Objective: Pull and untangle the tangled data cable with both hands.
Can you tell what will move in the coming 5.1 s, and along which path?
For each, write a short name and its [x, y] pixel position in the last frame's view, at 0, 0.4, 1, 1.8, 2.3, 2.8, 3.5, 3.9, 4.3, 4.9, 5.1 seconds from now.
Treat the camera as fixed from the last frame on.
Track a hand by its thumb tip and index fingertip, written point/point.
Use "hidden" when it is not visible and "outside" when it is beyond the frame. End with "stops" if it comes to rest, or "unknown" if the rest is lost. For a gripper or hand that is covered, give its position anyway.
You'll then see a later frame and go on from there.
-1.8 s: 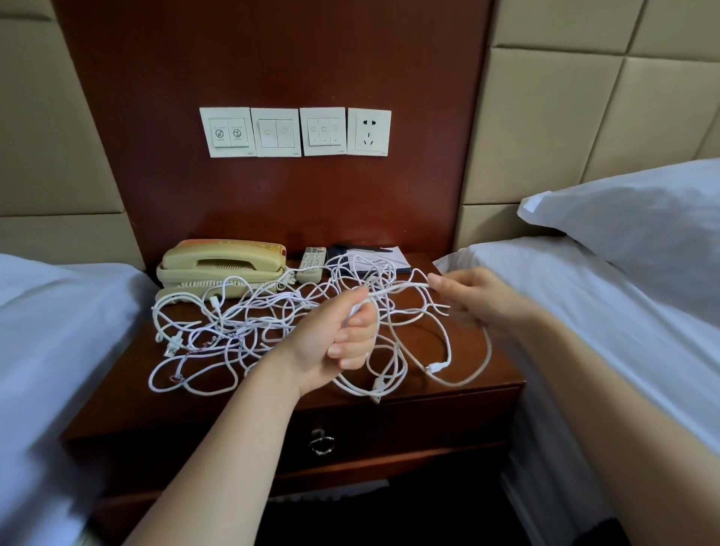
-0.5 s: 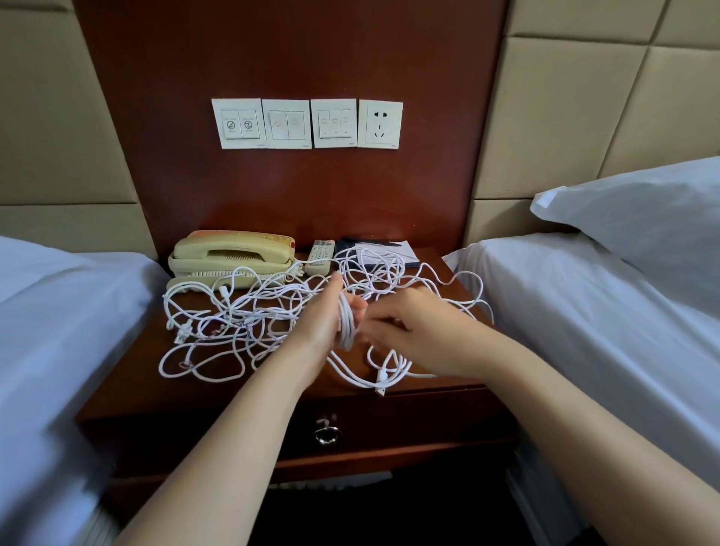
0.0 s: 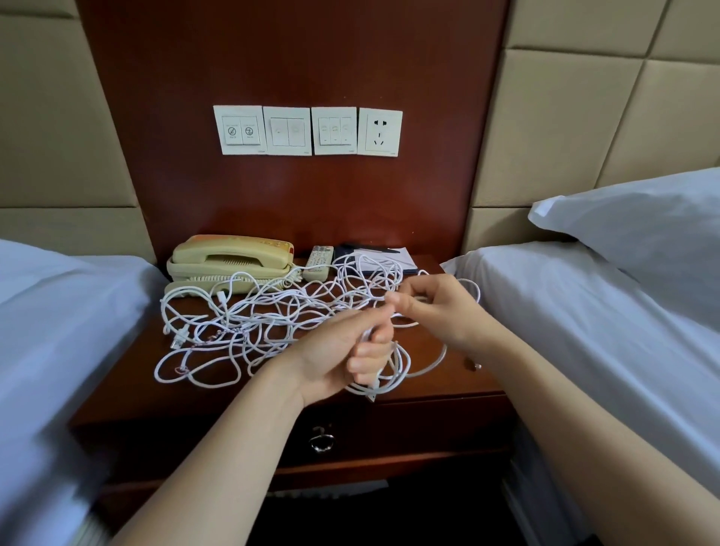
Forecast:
white data cable: [374, 335] [328, 299] [285, 302] [327, 296] [313, 311] [275, 319] [326, 349] [322, 317] [274, 305] [309, 321] [334, 329]
left hand: [398, 301]/[378, 340] [321, 265]/[303, 293] [271, 273]/[259, 294] [326, 275]/[308, 316] [287, 259]/[283, 297] [250, 259]/[271, 283] [341, 293]/[337, 357] [311, 285]/[299, 325] [257, 286]/[254, 303] [302, 293]/[300, 319] [345, 299]/[336, 338]
right hand: [382, 295]/[411, 314] [419, 276]/[443, 301] [412, 278]/[406, 305] [324, 284]/[322, 306] [321, 305]/[337, 334] [284, 363]/[317, 378] [331, 315]/[361, 323] [352, 306]/[362, 335] [412, 292]/[420, 314] [378, 326]/[379, 302] [337, 298]/[331, 267]

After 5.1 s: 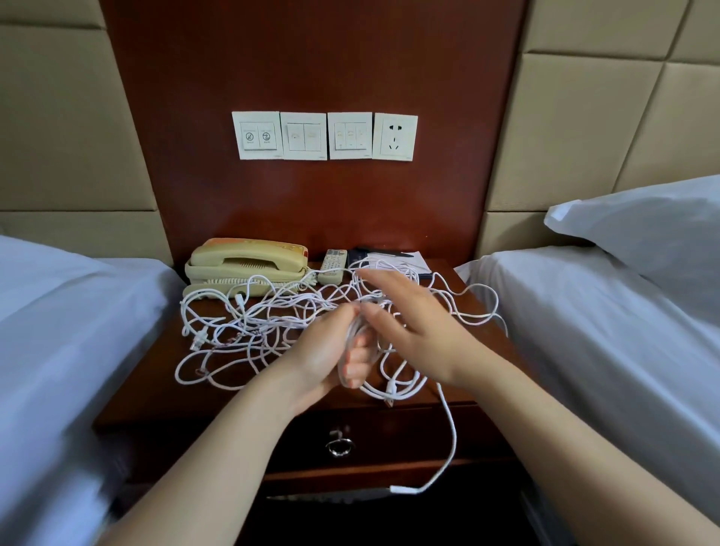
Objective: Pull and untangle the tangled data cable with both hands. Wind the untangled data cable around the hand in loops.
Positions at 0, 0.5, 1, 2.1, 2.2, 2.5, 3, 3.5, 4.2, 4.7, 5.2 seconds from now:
white data cable: [356, 333] [361, 351] [364, 325] [299, 297] [304, 298] [347, 329] [381, 348] [331, 300] [354, 335] [367, 345] [305, 293]
left hand: [365, 303]/[358, 342] [352, 298]/[349, 344] [340, 289]/[366, 314] [268, 281]/[293, 297] [270, 276]/[289, 307] [334, 285]/[325, 326] [370, 294]/[356, 342] [298, 255]/[330, 300] [346, 282]/[334, 330] [365, 295]/[360, 343] [275, 281]/[294, 299]
right hand: [359, 303]/[351, 271] [351, 322]/[368, 334] [369, 288]/[382, 318] [303, 346]/[327, 358] [306, 343]/[331, 357] [340, 310]/[356, 329] [369, 284]/[407, 321] [331, 316]/[333, 345] [350, 312]/[377, 335] [355, 287]/[366, 332] [316, 347]/[345, 364]

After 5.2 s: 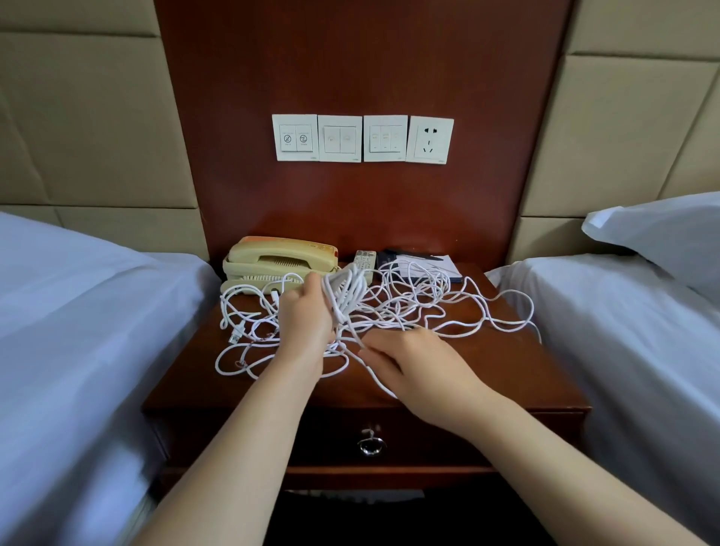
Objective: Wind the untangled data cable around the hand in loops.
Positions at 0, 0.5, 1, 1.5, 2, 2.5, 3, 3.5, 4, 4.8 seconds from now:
white data cable: [345, 293] [396, 350] [406, 356] [371, 310] [386, 300] [385, 291] [369, 304] [373, 309] [384, 310] [389, 306]
left hand: [316, 279]/[334, 298] [389, 303]/[376, 341] [405, 311]/[406, 348] [387, 300]/[387, 317] [391, 309]/[402, 320] [358, 266]/[405, 290] [349, 287]/[380, 305] [352, 296]/[384, 317] [359, 293]/[393, 315] [366, 279]/[397, 310]
right hand: [356, 345]/[385, 364] [383, 334]/[416, 342] [399, 309]/[415, 319] [361, 343]/[364, 323] [368, 313]/[376, 311] [377, 307]/[406, 324] [411, 306]/[394, 312] [387, 321]/[395, 329] [384, 320]/[410, 331] [401, 307]/[423, 317]

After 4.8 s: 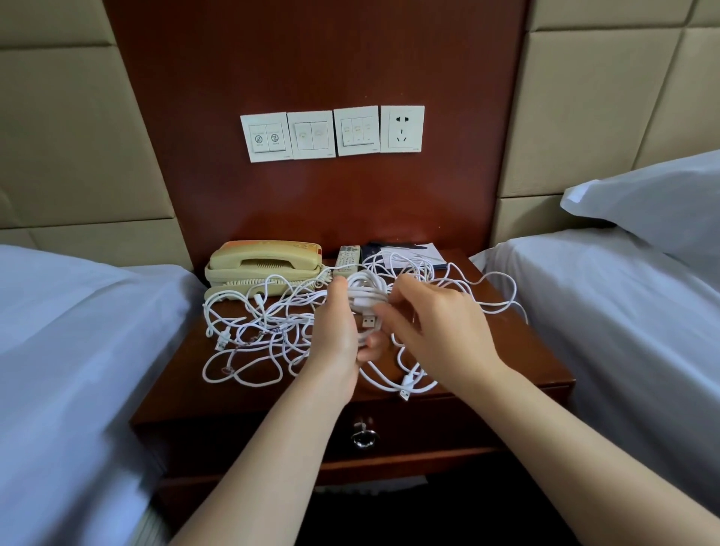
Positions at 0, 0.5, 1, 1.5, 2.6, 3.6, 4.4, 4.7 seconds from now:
white data cable: [366, 299] [364, 299] [374, 295] [385, 288] [373, 307] [362, 300] [266, 302] [168, 313]
left hand: [342, 275]/[376, 303] [344, 279]/[375, 305] [350, 273]/[376, 311] [366, 266]/[384, 309] [357, 291]/[388, 311] [352, 286]/[384, 292] [249, 285]/[264, 291] [156, 311]/[160, 305]
right hand: [375, 299]/[401, 307] [380, 298]/[391, 311] [383, 302]/[404, 320] [396, 294]/[405, 311] [389, 307]/[399, 305] [381, 295]/[378, 280] [277, 297]/[283, 301] [184, 302]/[189, 306]

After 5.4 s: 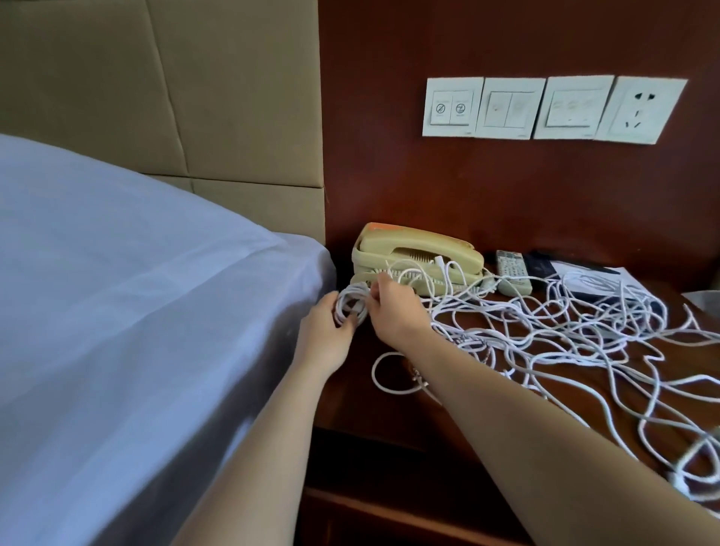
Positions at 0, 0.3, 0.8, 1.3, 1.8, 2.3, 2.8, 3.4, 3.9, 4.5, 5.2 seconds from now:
tangled white cables: [534, 335] [534, 335] [541, 333] [515, 325] [515, 325] [549, 328] [562, 328] [562, 327] [565, 332] [572, 344] [568, 356]
left hand: [352, 314]/[354, 303] [364, 301]/[357, 294] [368, 324]/[356, 300] [544, 368]/[512, 326] [610, 370]/[574, 329] [625, 342]/[616, 318] [610, 317]/[589, 275] [571, 341]/[571, 362] [711, 362]/[690, 383] [621, 322]/[626, 356] [652, 338]/[652, 363]
right hand: [369, 291]/[374, 290] [380, 289]/[382, 290] [429, 280]/[421, 290] [662, 396]/[659, 409] [659, 426]/[662, 426] [697, 363]/[711, 378] outside outside outside outside [707, 369]/[689, 323]

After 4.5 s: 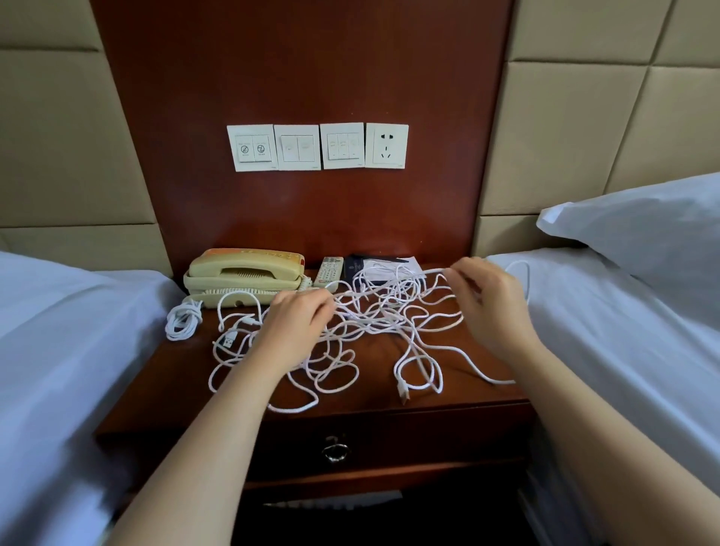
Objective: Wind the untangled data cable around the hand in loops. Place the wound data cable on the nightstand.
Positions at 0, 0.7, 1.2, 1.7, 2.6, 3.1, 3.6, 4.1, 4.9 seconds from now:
tangled white cables: [349, 321] [356, 331] [344, 334] [349, 320] [344, 319] [347, 333] [349, 336] [351, 327] [349, 335]
left hand: [335, 299]/[334, 321] [364, 306]/[362, 322] [331, 340]/[316, 311] [337, 305]/[325, 295] [325, 219]/[320, 240] [333, 237]/[341, 258] [341, 269]/[345, 280] [309, 220]/[324, 239] [340, 284]/[333, 308]
right hand: [448, 269]/[452, 288] [381, 319]/[381, 292] [407, 287]/[411, 298] [391, 274]/[388, 289] [384, 278]/[395, 299] [333, 285]/[332, 273] [332, 235]/[326, 251] [395, 147]/[380, 157] [331, 178]/[321, 184]

